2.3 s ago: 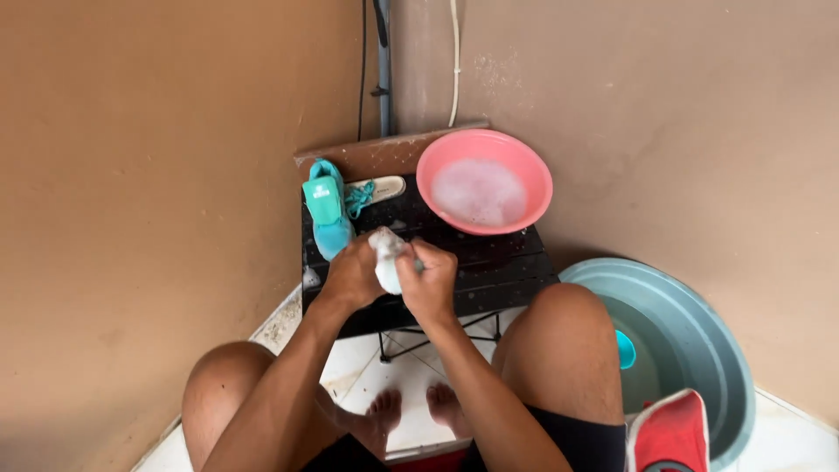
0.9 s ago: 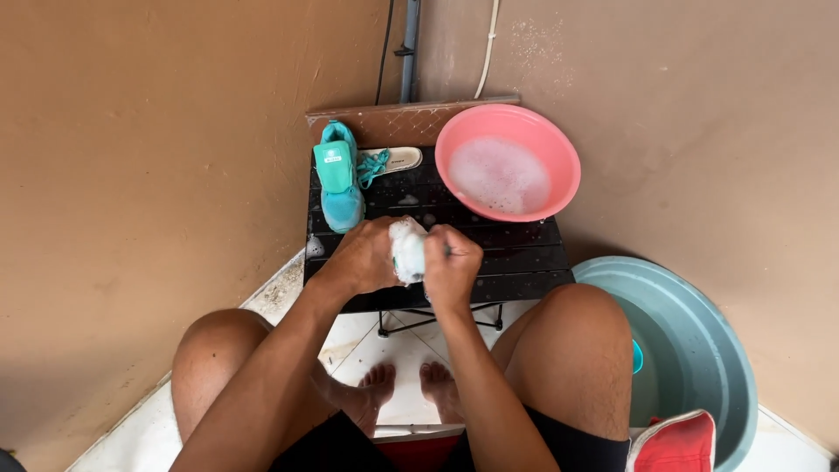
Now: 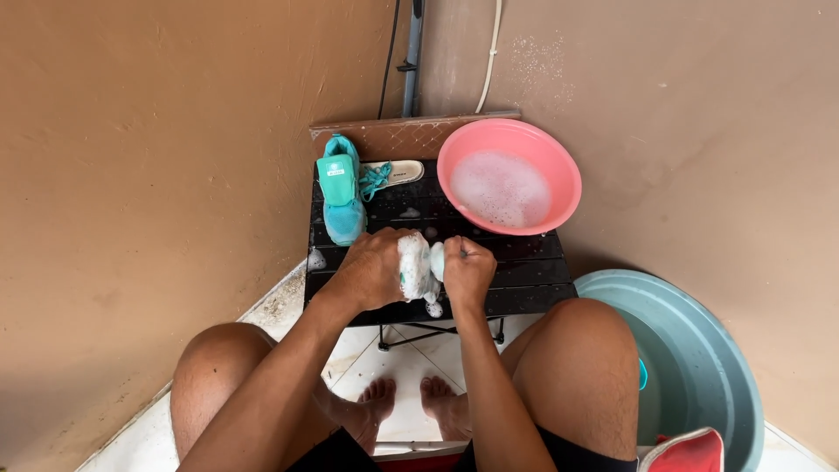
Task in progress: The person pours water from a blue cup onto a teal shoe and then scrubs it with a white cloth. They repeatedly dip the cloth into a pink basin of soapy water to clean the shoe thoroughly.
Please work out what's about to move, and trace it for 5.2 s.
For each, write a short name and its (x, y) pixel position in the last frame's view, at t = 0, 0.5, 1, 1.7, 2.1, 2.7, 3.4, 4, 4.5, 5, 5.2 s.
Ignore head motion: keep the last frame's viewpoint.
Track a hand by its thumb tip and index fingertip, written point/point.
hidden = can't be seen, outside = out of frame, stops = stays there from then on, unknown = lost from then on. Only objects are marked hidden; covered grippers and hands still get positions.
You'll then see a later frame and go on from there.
foam-covered teal shoe: (410, 267) (407, 270) (400, 269) (394, 261) (395, 259) (407, 261) (394, 258) (394, 255) (415, 265) (403, 259) (422, 267)
soapy mint-white scrubber: (440, 261) (430, 272) (420, 256) (419, 246) (424, 258) (432, 244) (414, 281) (413, 279) (438, 225) (416, 282) (437, 229)
left hand: (412, 297)/(421, 256) (411, 295)/(419, 253) (409, 288)/(409, 259) (396, 285)/(394, 246) (406, 289)/(404, 243) (417, 287)/(410, 250) (410, 283)/(400, 258) (405, 295)/(409, 247) (416, 294)/(413, 253) (418, 289)/(412, 259) (423, 293)/(419, 255)
right hand: (456, 242)/(444, 265) (416, 260)/(431, 279) (399, 240)/(412, 262) (406, 228)/(418, 251) (403, 245)/(418, 263) (419, 228)/(428, 249) (396, 270)/(417, 284) (399, 272)/(423, 292) (435, 204)/(455, 231) (399, 272)/(427, 286) (424, 222)/(445, 242)

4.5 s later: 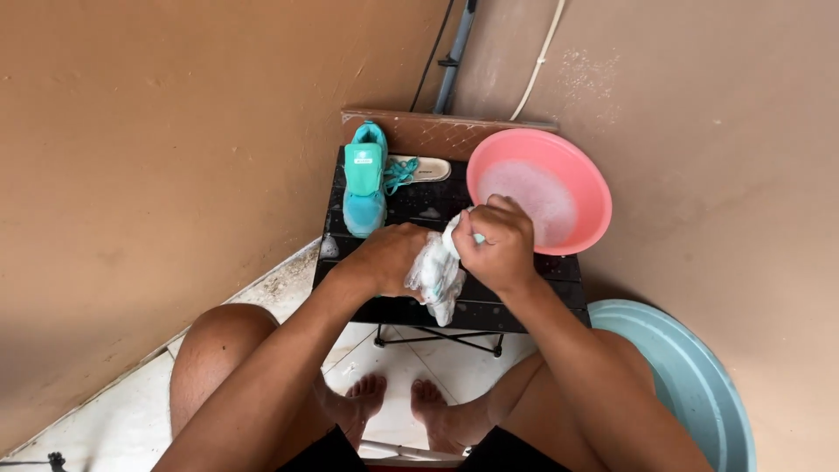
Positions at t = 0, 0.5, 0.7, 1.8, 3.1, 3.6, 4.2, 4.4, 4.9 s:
foam-covered teal shoe: (431, 271) (420, 263) (438, 275) (430, 272) (429, 259) (444, 263) (435, 253) stops
soapy mint-white scrubber: (467, 236) (437, 293) (466, 241) (469, 252) (460, 264) (472, 237) (463, 253) stops
left hand: (429, 302)/(431, 258) (431, 296)/(428, 264) (436, 301)/(437, 261) (429, 303)/(426, 259) (447, 283)/(445, 242) (448, 289)/(452, 246) (450, 278)/(445, 239) stops
right hand: (467, 213)/(484, 244) (420, 280)/(448, 299) (454, 231)/(473, 255) (446, 237)/(466, 255) (472, 241)/(462, 248) (496, 221)/(485, 225) (484, 231)/(471, 238) stops

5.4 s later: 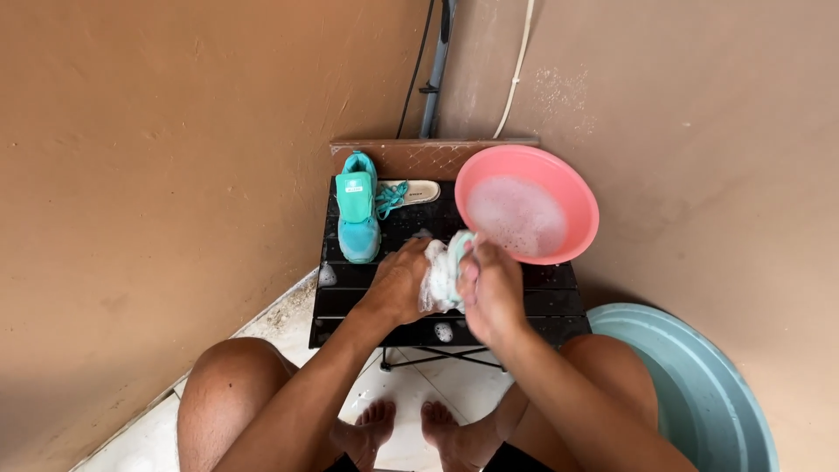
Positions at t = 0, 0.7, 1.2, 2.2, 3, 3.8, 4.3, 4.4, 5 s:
foam-covered teal shoe: (435, 277) (416, 267) (412, 266) (422, 268) (408, 266) stops
soapy mint-white scrubber: (461, 264) (456, 275) (434, 293) (454, 278) (442, 292) (458, 273) (446, 284) (440, 290) (444, 283)
left hand: (454, 306)/(444, 264) (414, 299)/(413, 245) (416, 300)/(413, 239) (427, 301)/(424, 241) (410, 297)/(397, 248) (415, 299)/(401, 246) (417, 297)/(407, 244) (415, 291)/(403, 241) (420, 298)/(412, 240)
right hand: (487, 243)/(473, 250) (476, 248)/(465, 261) (457, 261)/(443, 278) (476, 251)/(463, 264) (464, 261)/(451, 276) (486, 248)/(467, 256) (477, 263)/(457, 271) (473, 264)/(454, 275) (472, 256)/(452, 267)

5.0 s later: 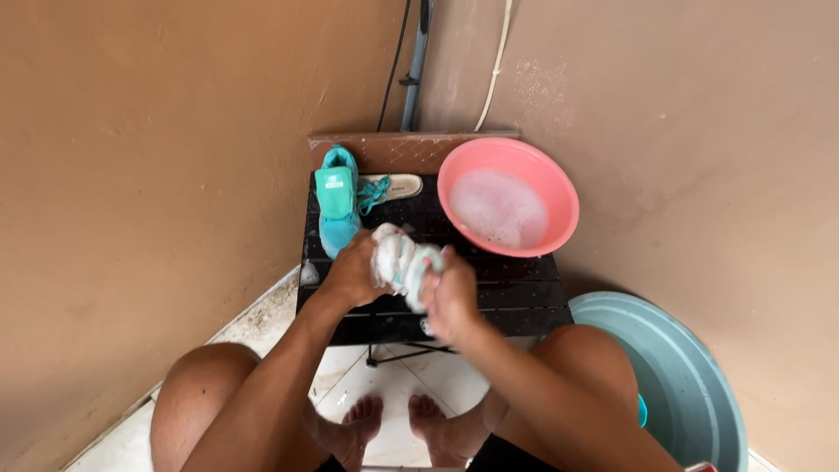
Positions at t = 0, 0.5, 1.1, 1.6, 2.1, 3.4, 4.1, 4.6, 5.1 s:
foam-covered teal shoe: (392, 260) (396, 266) (386, 260) (395, 263) (390, 259) (409, 280) (405, 279) (420, 280) (407, 271)
soapy mint-white scrubber: (423, 277) (434, 262) (418, 286) (433, 273) (425, 269) (436, 254) (436, 287) (443, 237) (433, 248)
left hand: (399, 292)/(390, 233) (401, 295)/(399, 240) (399, 288)/(395, 233) (403, 292)/(396, 238) (397, 292)/(391, 239) (419, 291)/(411, 273) (433, 288)/(412, 282) (435, 292)/(416, 274) (425, 293)/(414, 242)
right hand: (451, 248)/(431, 260) (461, 237)/(442, 246) (455, 263)/(428, 272) (466, 253)/(444, 261) (442, 229)/(432, 250) (427, 239)/(437, 257) (417, 275)/(435, 293) (442, 220)/(457, 243) (435, 235)/(441, 263)

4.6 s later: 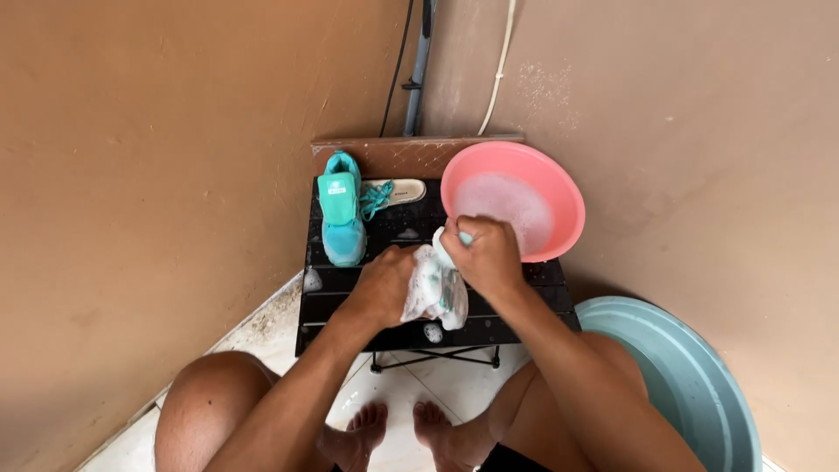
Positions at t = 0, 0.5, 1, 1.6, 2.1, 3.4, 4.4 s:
foam-covered teal shoe: (427, 287) (415, 278) (407, 278) (409, 282) (410, 277) (409, 280) (431, 277)
soapy mint-white scrubber: (451, 243) (441, 254) (432, 272) (436, 279) (444, 283) (443, 290) (498, 217)
left hand: (443, 299)/(424, 281) (433, 300)/(422, 248) (432, 302)/(420, 251) (429, 299)/(417, 274) (431, 303)/(417, 265) (421, 315)/(414, 260) (443, 307)/(445, 250)
right hand: (450, 226)/(466, 249) (443, 242)/(449, 270) (447, 247)/(453, 287) (440, 242)/(453, 275) (444, 246)/(450, 275) (444, 267)/(457, 288) (490, 219)/(505, 212)

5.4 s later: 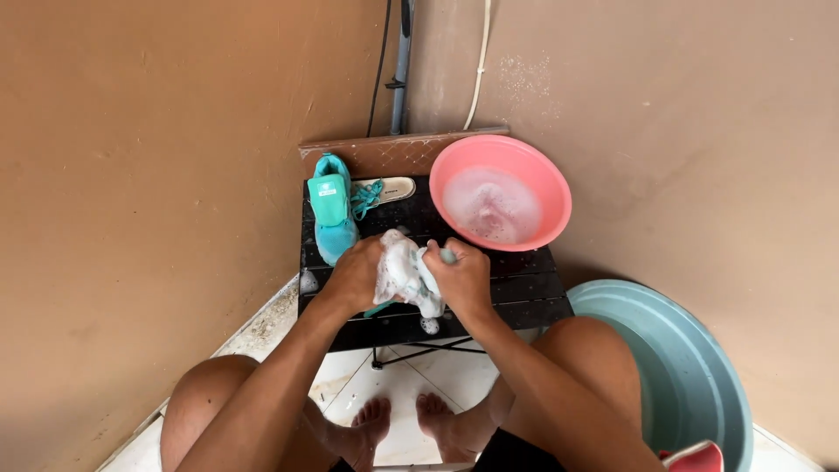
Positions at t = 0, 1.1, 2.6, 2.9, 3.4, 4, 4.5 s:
soapy mint-white scrubber: (435, 261) (437, 249) (442, 248) (432, 248) (440, 257) (412, 274) (419, 272)
left hand: (422, 305)/(410, 249) (413, 277)/(408, 251) (427, 271)/(417, 263) (419, 275)/(416, 260) (416, 282)/(414, 254) (423, 308)/(407, 261) (423, 311)/(409, 247)
right hand: (433, 247)/(445, 273) (430, 229)/(444, 256) (441, 230)/(451, 259) (422, 232)/(431, 253) (445, 238)/(448, 264) (416, 241)/(425, 270) (431, 241)/(438, 268)

